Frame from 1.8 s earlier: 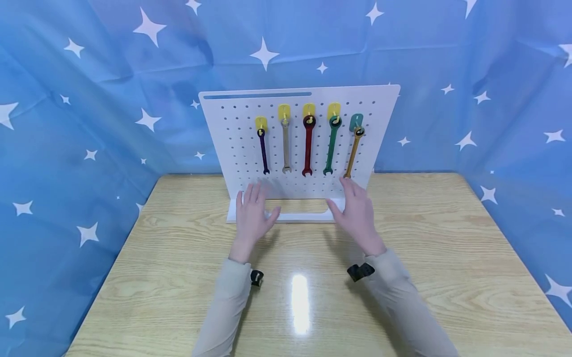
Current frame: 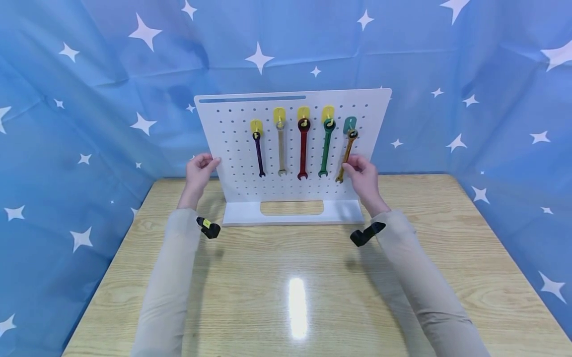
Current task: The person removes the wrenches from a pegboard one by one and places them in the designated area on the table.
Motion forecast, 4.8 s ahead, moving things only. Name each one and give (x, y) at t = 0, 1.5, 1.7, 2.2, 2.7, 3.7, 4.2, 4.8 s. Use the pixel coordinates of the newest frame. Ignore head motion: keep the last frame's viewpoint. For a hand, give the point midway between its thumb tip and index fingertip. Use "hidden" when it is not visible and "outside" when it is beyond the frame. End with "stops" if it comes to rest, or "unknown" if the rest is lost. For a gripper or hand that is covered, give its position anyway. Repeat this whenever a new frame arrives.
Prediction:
gold wrench: (347, 157) (357, 163) (361, 167) (378, 181) (384, 203) (383, 247) (384, 252) (384, 253)
right hand: (351, 161) (362, 165) (366, 169) (381, 184) (388, 208) (387, 250) (390, 256) (393, 260)

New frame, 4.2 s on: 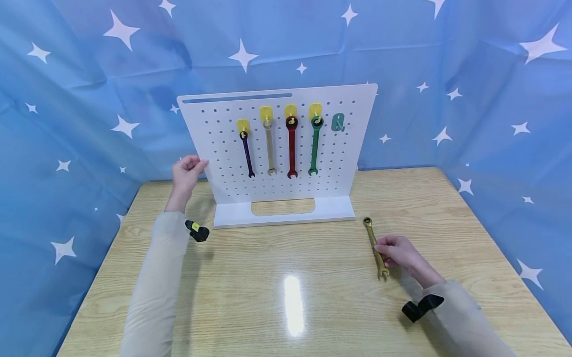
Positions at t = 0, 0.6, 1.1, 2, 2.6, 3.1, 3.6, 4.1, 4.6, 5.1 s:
green wrench: (315, 146) (315, 146) (315, 146) (315, 146) (315, 146) (314, 148) (317, 154) (318, 157) (321, 152) (329, 161)
right hand: (382, 251) (384, 255) (383, 249) (344, 171) (324, 153) (319, 157) (321, 163) (322, 163) (325, 156) (333, 165)

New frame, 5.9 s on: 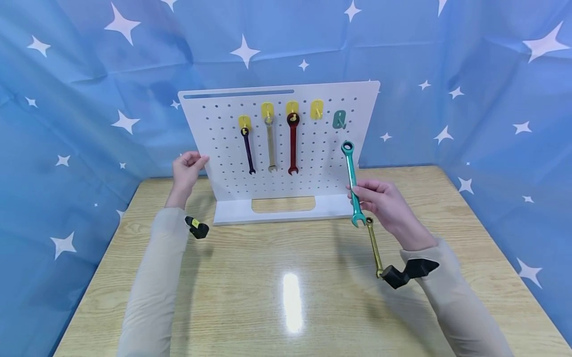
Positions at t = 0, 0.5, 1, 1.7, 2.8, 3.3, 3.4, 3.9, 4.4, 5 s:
green wrench: (353, 183) (368, 197) (384, 212) (392, 230) (392, 244) (393, 245) (393, 245) (392, 246) (384, 233) (384, 233)
right hand: (357, 188) (373, 202) (389, 217) (398, 235) (397, 248) (401, 252) (401, 253) (403, 254) (391, 223) (354, 199)

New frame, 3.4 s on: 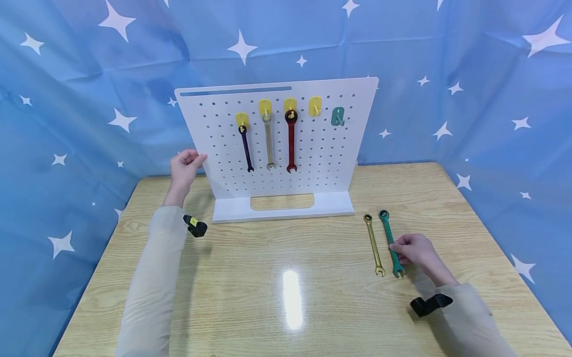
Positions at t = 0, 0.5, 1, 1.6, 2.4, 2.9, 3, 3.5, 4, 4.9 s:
green wrench: (391, 243) (390, 244) (382, 231) stops
red wrench: (291, 142) (291, 142) (291, 142) (291, 142) (291, 142) (291, 141) (290, 141) (292, 143) (294, 148) (295, 154)
right hand: (400, 250) (402, 251) (390, 221) (353, 196) (313, 164) (300, 151) (299, 151) (298, 150) (300, 156) (300, 160)

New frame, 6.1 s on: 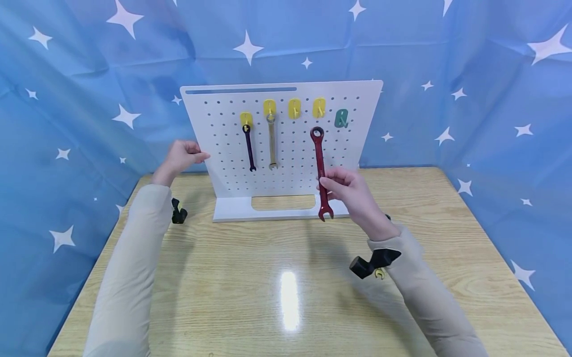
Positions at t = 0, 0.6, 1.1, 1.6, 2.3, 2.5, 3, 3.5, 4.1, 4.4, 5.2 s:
red wrench: (321, 174) (343, 189) (366, 204) (390, 216) (407, 235) (407, 239) (408, 245) stops
right hand: (327, 180) (349, 195) (370, 208) (394, 221) (413, 239) (412, 242) (414, 249) (418, 252) stops

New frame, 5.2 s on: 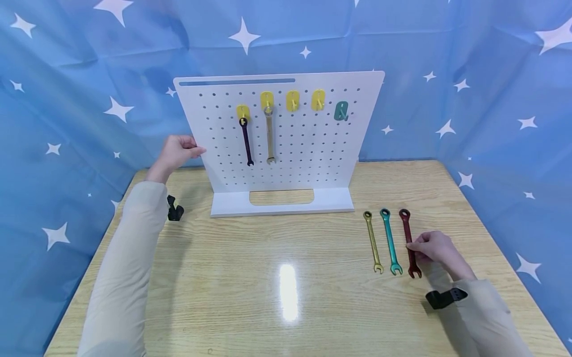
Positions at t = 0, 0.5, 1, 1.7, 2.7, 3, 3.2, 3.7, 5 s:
silver wrench: (270, 136) (270, 136) (270, 136) (270, 136) (269, 136) (269, 141) (271, 145) (270, 146) (294, 154)
right hand: (420, 250) (402, 219) (361, 189) (309, 163) (275, 145) (276, 150) (278, 153) (275, 152) (300, 160)

